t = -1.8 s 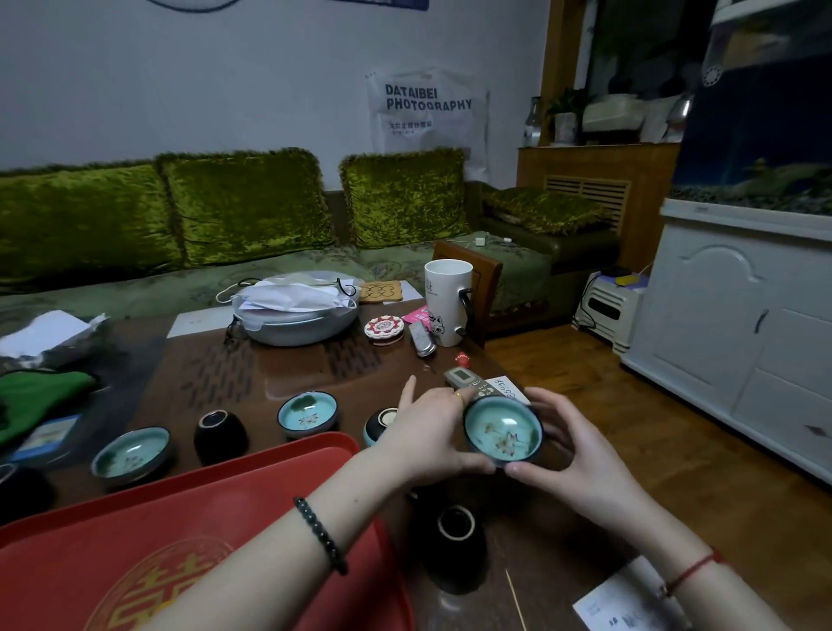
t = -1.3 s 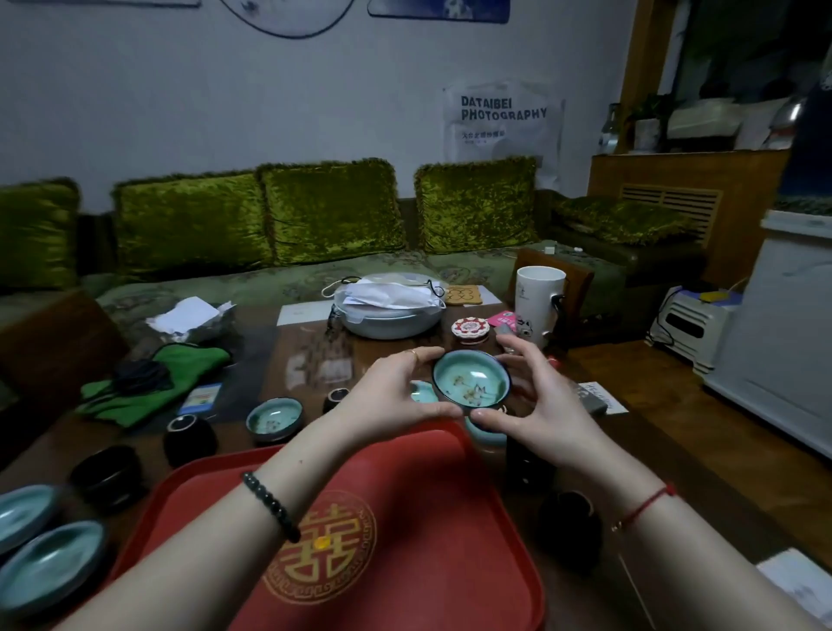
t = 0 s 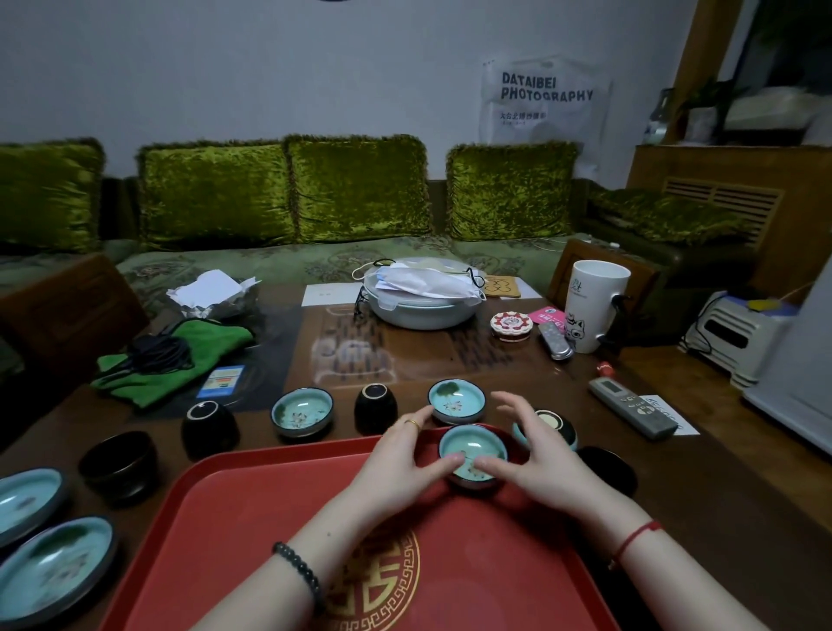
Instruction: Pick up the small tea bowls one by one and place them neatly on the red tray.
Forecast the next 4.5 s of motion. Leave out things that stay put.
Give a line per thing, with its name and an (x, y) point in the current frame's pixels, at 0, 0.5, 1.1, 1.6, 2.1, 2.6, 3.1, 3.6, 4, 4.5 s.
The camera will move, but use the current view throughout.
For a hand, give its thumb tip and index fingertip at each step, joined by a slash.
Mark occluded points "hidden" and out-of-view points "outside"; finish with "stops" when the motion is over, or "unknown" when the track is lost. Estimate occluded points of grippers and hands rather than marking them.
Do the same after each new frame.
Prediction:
turquoise floral tea bowl: (456, 402) (456, 402) (455, 383) (478, 373) (500, 502) (501, 535) (503, 532) (501, 525) stops
left hand: (464, 455)/(437, 396) (445, 408)/(424, 368) (448, 400)/(431, 356) (474, 405)/(441, 345) (497, 544)/(461, 464) (500, 571)/(466, 496) (502, 572)/(466, 495) (422, 537)/(385, 450) (236, 501)/(203, 419) (7, 559)/outside
right hand: (470, 461)/(484, 390) (459, 400)/(472, 354) (459, 387)/(473, 352) (475, 415)/(499, 332) (498, 562)/(523, 454) (502, 589)/(525, 475) (505, 583)/(523, 484) (454, 549)/(467, 456) (264, 538)/(287, 434) (57, 597)/(95, 477)

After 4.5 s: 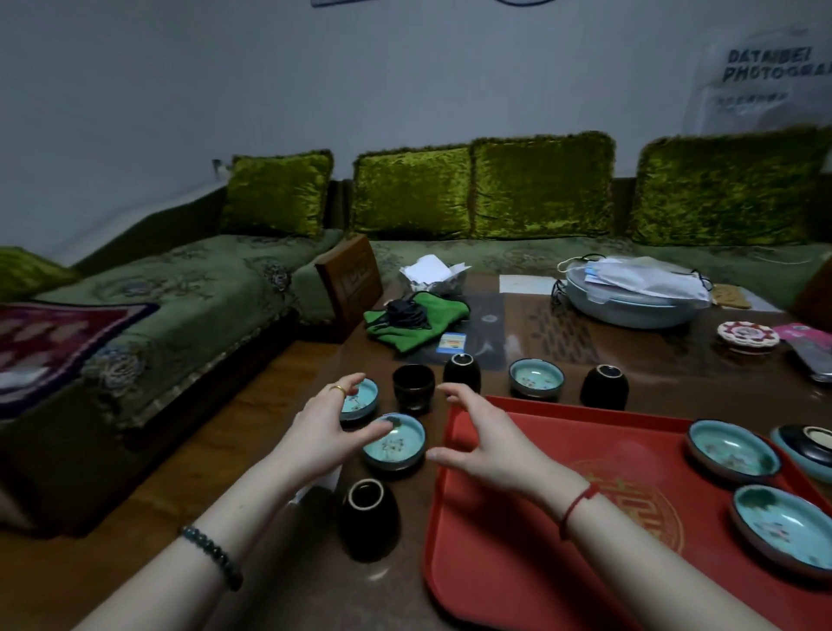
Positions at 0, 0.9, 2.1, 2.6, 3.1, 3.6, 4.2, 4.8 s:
turquoise floral tea bowl: (394, 442) (404, 422) (807, 582) outside outside outside stops
left hand: (395, 421)/(367, 368) (395, 451)/(379, 391) outside/(778, 521) outside/(821, 564) outside/(815, 565) outside/(794, 505) outside/(794, 394) (823, 482)/(791, 420)
right hand: (423, 454)/(432, 385) (399, 455)/(409, 387) outside outside outside outside outside outside/(831, 420)

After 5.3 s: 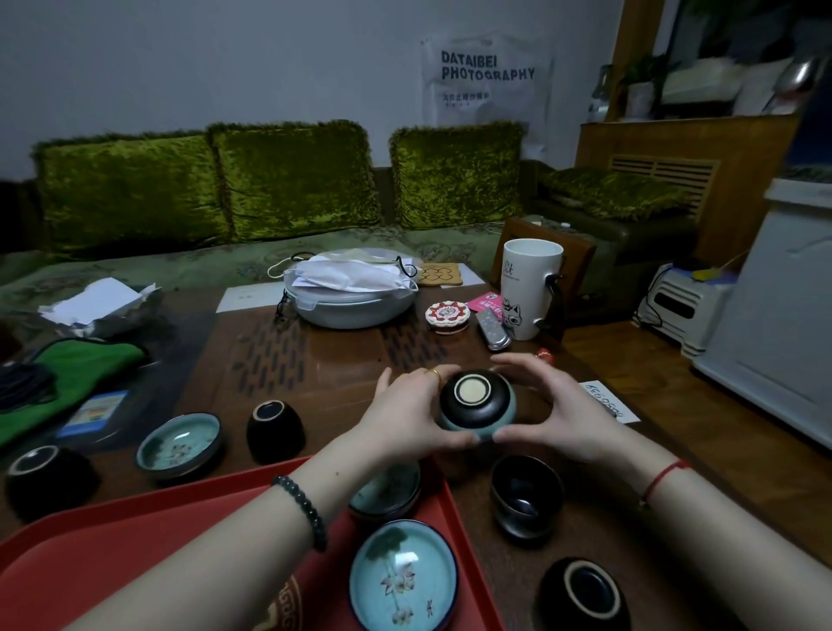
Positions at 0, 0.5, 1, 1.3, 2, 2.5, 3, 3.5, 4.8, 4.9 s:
turquoise and black tea bowl: (476, 402) (370, 399) (254, 514) (238, 537) (285, 507) (290, 500) stops
turquoise floral tea bowl: (179, 445) (179, 445) (179, 445) (179, 445) (179, 445) (179, 445) (179, 445) (179, 445) (201, 448) (216, 471)
left hand: (480, 438)/(463, 362) (414, 458)/(379, 332) (269, 586)/(238, 449) (229, 601)/(231, 473) (273, 553)/(268, 462) (282, 544)/(270, 454) (173, 473)/(151, 411) (168, 474)/(151, 418) (174, 514)/(155, 406) (188, 544)/(169, 425)
right hand: (491, 442)/(487, 361) (383, 445)/(382, 314) (243, 591)/(267, 413) (222, 626)/(246, 443) (280, 556)/(286, 444) (284, 548)/(284, 438) (219, 495)/(225, 393) (185, 466)/(198, 382) (189, 527)/(222, 382) (206, 555)/(238, 401)

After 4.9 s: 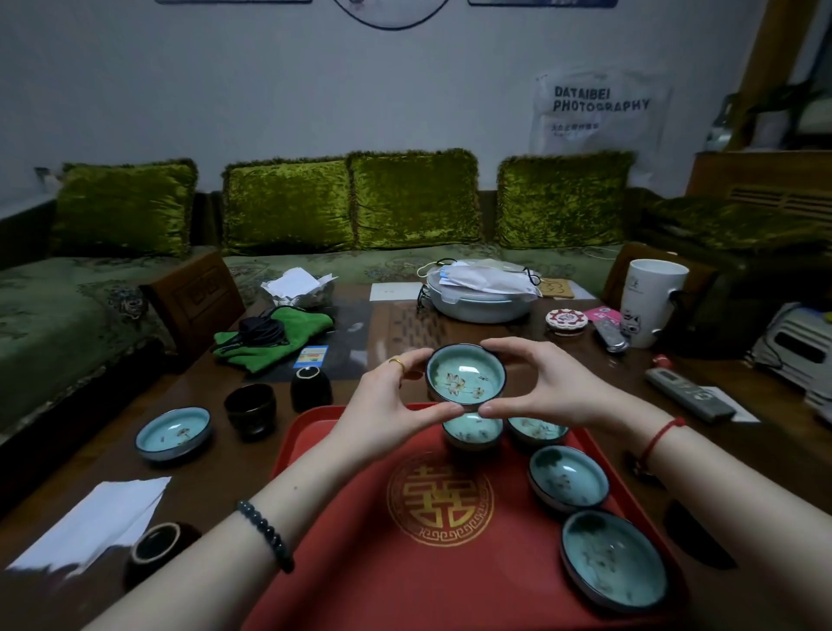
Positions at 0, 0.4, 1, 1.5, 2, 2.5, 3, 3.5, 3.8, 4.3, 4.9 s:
turquoise floral tea bowl: (465, 376) (491, 434) (489, 482) (487, 484) (489, 479) stops
turquoise floral tea bowl: (173, 433) (173, 433) (173, 433) (173, 433) (173, 433) (173, 433) (173, 433) (173, 433) (173, 431) (157, 406) (301, 410)
left hand: (462, 407)/(439, 346) (491, 474)/(467, 401) (489, 522)/(466, 448) (491, 520)/(465, 453) (490, 514)/(461, 445) (404, 470)/(384, 396) (182, 442)/(166, 386) (148, 462)/(129, 418) (172, 455)/(150, 410) (156, 441)/(130, 385) (302, 458)/(274, 381)
right hand: (474, 415)/(471, 340) (503, 478)/(496, 395) (499, 523)/(497, 436) (497, 519)/(496, 440) (498, 515)/(496, 435) (439, 488)/(427, 401) (231, 471)/(234, 398) (162, 477)/(182, 416) (170, 461)/(191, 402) (168, 434)/(194, 376) (320, 449)/(327, 382)

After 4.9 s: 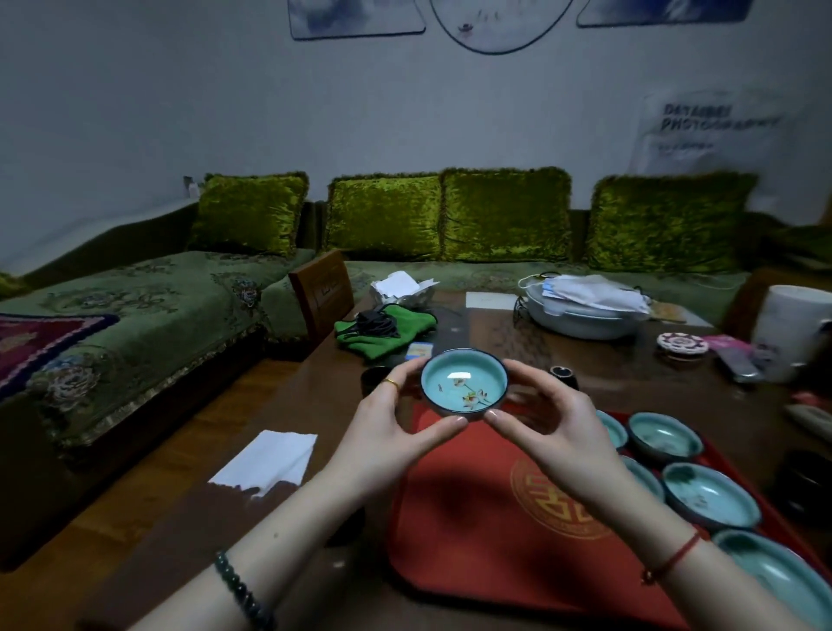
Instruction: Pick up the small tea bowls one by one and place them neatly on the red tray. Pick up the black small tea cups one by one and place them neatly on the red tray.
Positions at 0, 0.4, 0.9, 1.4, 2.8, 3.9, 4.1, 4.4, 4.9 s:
turquoise floral tea bowl: (464, 383) (582, 440) (652, 521) (659, 558) stops
small black tea cup: outside outside outside outside outside outside outside (752, 445) (572, 400)
left hand: (466, 424)/(439, 355) (575, 480)/(553, 410) (653, 567)/(613, 479) (666, 605)/(616, 513) outside outside outside (752, 467)/(709, 426) (568, 428)/(557, 387)
right hand: (482, 418)/(491, 361) (603, 485)/(607, 419) (679, 573)/(674, 493) (692, 603)/(679, 512) outside outside outside (792, 495)/(775, 413) (572, 421)/(579, 362)

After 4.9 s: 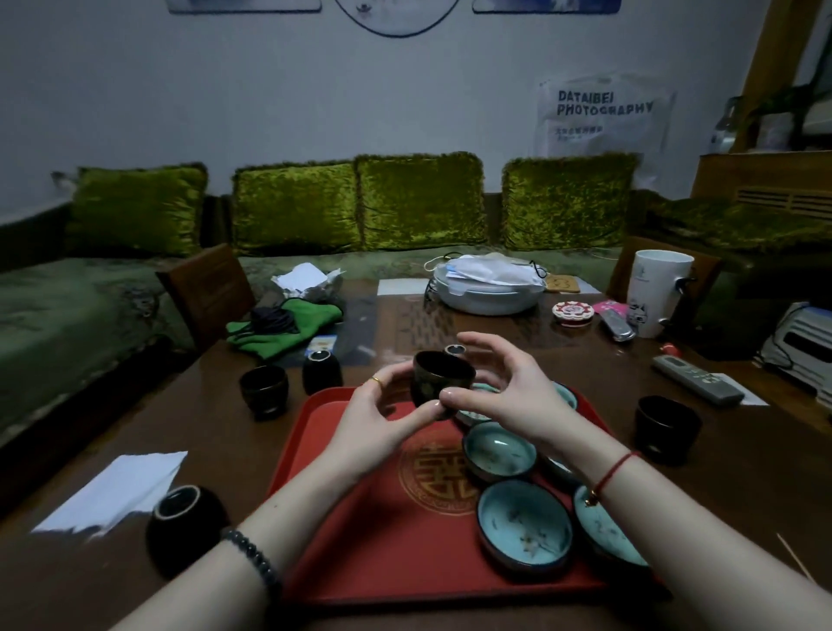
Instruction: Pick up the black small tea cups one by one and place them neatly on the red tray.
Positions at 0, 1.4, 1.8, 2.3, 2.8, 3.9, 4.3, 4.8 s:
small black tea cup: (443, 379) (416, 396) stops
small black tea cup: (187, 528) (187, 528) (187, 528) (187, 528) (187, 528) (259, 448) (361, 452) (418, 427)
left hand: (442, 408)/(429, 367) (408, 407)/(405, 378) (407, 399)/(395, 364) (297, 395)/(294, 337) (183, 523)/(174, 442) (221, 455)/(260, 426) (337, 469)/(338, 429) (402, 441)/(402, 403)
right hand: (444, 400)/(452, 339) (418, 412)/(425, 370) (423, 412)/(426, 358) (349, 433)/(347, 359) (205, 535)/(214, 435) (246, 511)/(268, 422) (358, 479)/(371, 409) (418, 452)/(429, 398)

